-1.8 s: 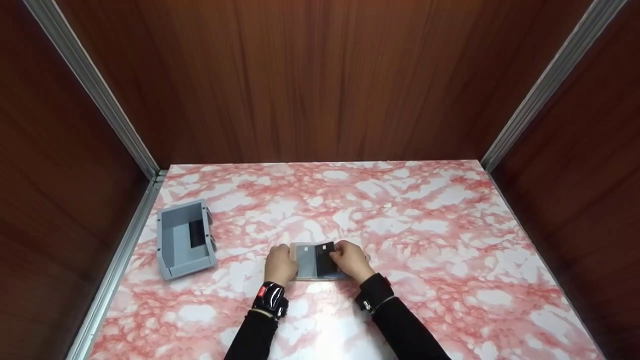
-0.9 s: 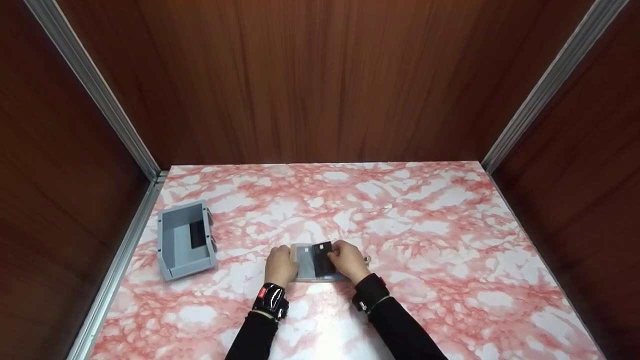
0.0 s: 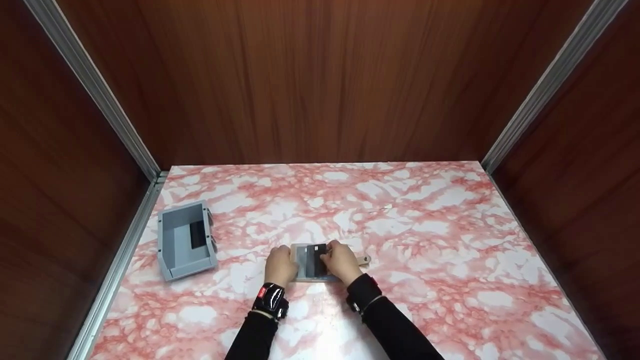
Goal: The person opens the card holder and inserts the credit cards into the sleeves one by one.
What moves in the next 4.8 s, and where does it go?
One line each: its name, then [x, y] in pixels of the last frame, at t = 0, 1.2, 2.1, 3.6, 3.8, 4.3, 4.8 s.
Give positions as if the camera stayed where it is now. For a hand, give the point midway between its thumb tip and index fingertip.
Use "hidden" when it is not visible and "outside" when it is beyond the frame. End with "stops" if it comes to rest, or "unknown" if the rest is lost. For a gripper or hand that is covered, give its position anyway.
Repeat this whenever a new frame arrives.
right hand: [329, 250] [323, 251] [322, 253] [339, 249] [343, 248] [352, 251] [355, 253]

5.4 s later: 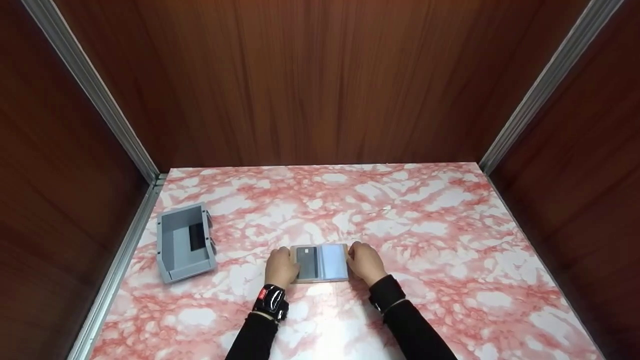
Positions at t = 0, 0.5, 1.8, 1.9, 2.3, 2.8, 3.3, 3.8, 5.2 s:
left hand: [300, 258] [300, 257] [250, 232] [245, 229] [228, 223] [215, 224] [205, 225] [201, 229] [200, 238]

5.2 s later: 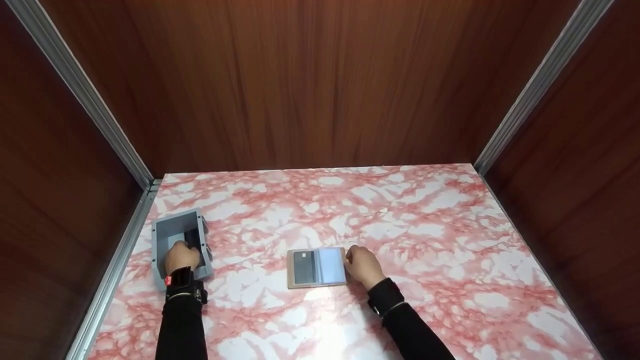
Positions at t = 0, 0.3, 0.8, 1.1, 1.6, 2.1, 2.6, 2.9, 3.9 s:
left hand: [195, 245] [195, 244] [193, 242] [191, 242] [193, 238] [195, 237] [195, 236] [193, 238] [179, 232]

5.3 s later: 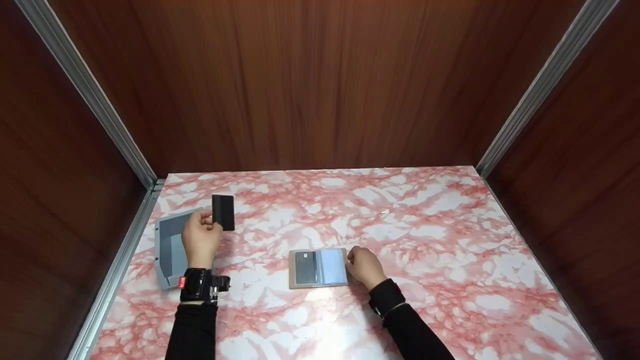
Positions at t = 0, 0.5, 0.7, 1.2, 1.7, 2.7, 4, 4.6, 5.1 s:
black credit card with magnetic stripe: [223, 212] [252, 224] [263, 232] [279, 243] [295, 256] [309, 266] [314, 265] [316, 265] [321, 265]
left hand: [218, 215] [247, 227] [258, 235] [275, 245] [290, 254] [304, 264] [312, 263] [314, 264] [318, 265]

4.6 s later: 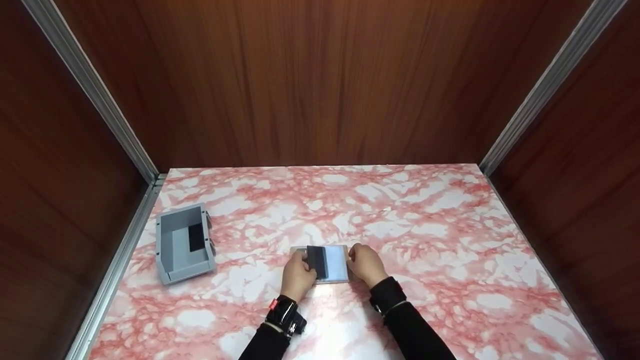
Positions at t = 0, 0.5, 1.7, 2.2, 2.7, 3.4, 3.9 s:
black credit card with magnetic stripe: [317, 262] [322, 262] [333, 262] stops
left hand: [315, 261] [319, 262] [329, 265] [326, 260] [307, 255] [296, 257] [299, 260]

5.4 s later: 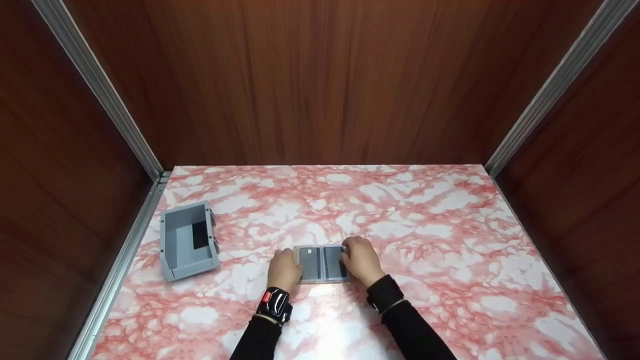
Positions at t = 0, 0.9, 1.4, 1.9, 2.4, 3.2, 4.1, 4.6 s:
black credit card with magnetic stripe: [335, 262] [334, 262] [334, 262] [334, 261] [332, 259] [325, 258] [311, 262] [309, 264]
right hand: [348, 247] [344, 246] [343, 246] [343, 241] [338, 236] [327, 242] [321, 255] [321, 256]

